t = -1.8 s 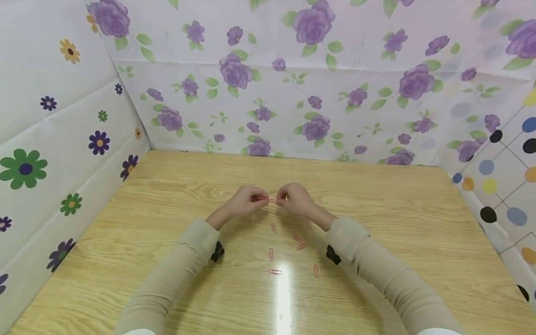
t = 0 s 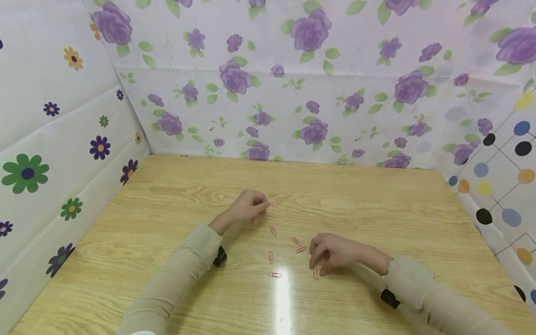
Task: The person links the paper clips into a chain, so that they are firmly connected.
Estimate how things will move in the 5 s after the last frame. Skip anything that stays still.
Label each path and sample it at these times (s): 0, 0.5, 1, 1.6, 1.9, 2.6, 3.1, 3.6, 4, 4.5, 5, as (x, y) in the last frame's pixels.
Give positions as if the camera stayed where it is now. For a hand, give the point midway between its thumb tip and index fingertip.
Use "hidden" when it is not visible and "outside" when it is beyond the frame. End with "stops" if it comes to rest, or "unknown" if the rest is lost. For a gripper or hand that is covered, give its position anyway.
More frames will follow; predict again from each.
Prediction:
pink paper clip: (316, 273) (316, 275) (313, 242) (308, 218) (306, 219) (300, 210) (288, 206) (282, 203) stops
right hand: (310, 269) (314, 271) (309, 240) (303, 215) (301, 218) (298, 211) (288, 206) (281, 205) stops

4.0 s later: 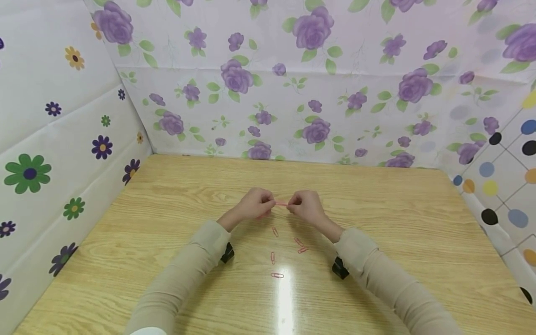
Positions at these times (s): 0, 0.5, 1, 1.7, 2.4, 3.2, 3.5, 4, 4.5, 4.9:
pink paper clip: (283, 205) (280, 204) (280, 203) (273, 203) (268, 203) (272, 207) (275, 211) (277, 212) (277, 210) hidden
pink paper clip: (299, 243) (299, 243) (299, 243) (299, 243) (298, 242) (299, 223) (297, 210) (291, 209) (287, 209) (284, 213)
right hand: (284, 205) (283, 205) (281, 204) (289, 213) (293, 239) (293, 223) (291, 212) (286, 209) stops

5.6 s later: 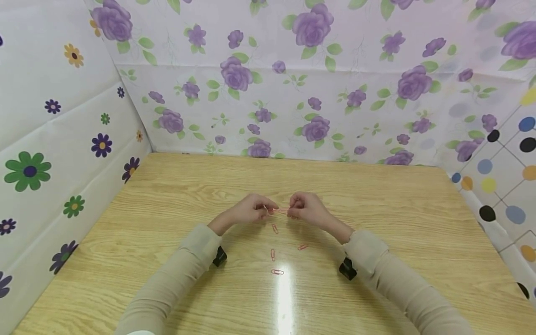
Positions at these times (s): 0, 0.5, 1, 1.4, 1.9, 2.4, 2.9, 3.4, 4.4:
pink paper clip: (302, 247) (302, 247) (302, 247) (302, 247) (302, 247) (303, 251) (306, 243) (300, 217) (282, 210)
right hand: (285, 209) (285, 209) (285, 208) (294, 219) (303, 243) (303, 248) (302, 237) (300, 218) (282, 211)

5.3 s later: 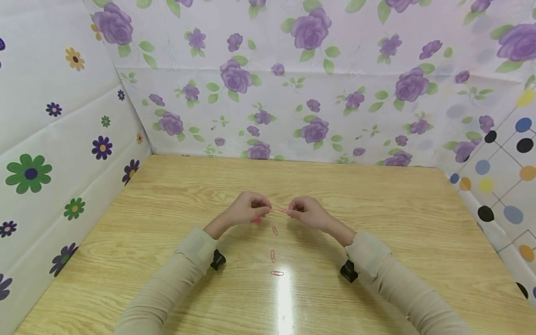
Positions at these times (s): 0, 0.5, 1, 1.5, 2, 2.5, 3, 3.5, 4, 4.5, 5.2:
pink paper clip: (284, 210) (279, 208) (277, 207) (277, 206) (279, 209) (278, 209) (271, 208) (264, 210) (265, 215) (270, 216) hidden
pink paper clip: (275, 231) (275, 231) (275, 231) (275, 231) (275, 231) (275, 231) (275, 231) (275, 229) (284, 223) (280, 215) (277, 213)
right hand: (285, 212) (279, 210) (277, 209) (277, 207) (279, 212) (279, 211) (279, 221) (275, 229) (282, 224) (280, 216) (277, 215)

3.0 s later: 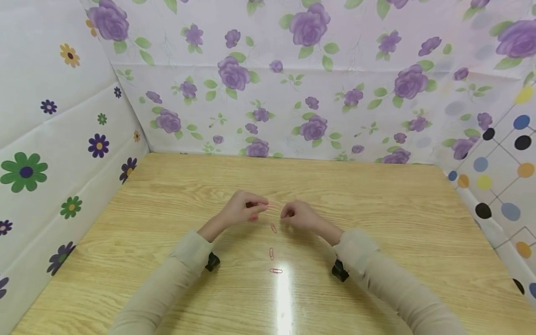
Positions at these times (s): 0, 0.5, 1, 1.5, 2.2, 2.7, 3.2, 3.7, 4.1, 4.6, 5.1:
pink paper clip chain: (255, 216) (255, 215) (256, 219) (260, 218) (262, 217) (257, 219) (259, 221) (260, 221) (259, 220) (267, 215) (267, 217)
pink paper clip: (273, 228) (274, 227) (282, 222) (279, 213) stops
left hand: (266, 205) (259, 208) (260, 214) (264, 214) (267, 212) (265, 208) (267, 211) (267, 210) (266, 209) (273, 214) (272, 214)

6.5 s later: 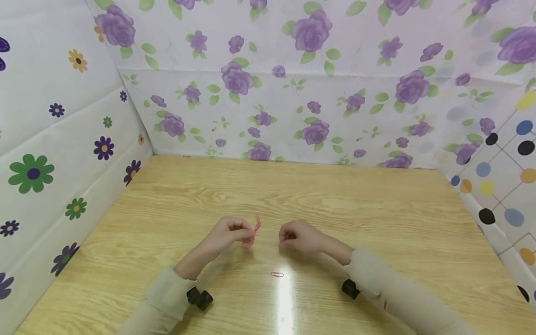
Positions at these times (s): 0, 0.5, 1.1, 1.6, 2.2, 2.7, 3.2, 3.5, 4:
pink paper clip chain: (254, 233) (256, 233) (258, 236) (260, 236) (260, 235) (262, 238) stops
pink paper clip: (281, 248) (286, 230) (283, 226) (282, 225) (284, 225) (284, 224) (281, 227) (277, 228) (270, 231)
left hand: (251, 232) (259, 229) (269, 221) (272, 222) (267, 224) (277, 223) (274, 227) (269, 228) (263, 231)
right hand: (276, 243) (286, 231) (286, 227) (285, 226) (288, 223) (286, 223) (291, 234) (285, 265) (278, 275)

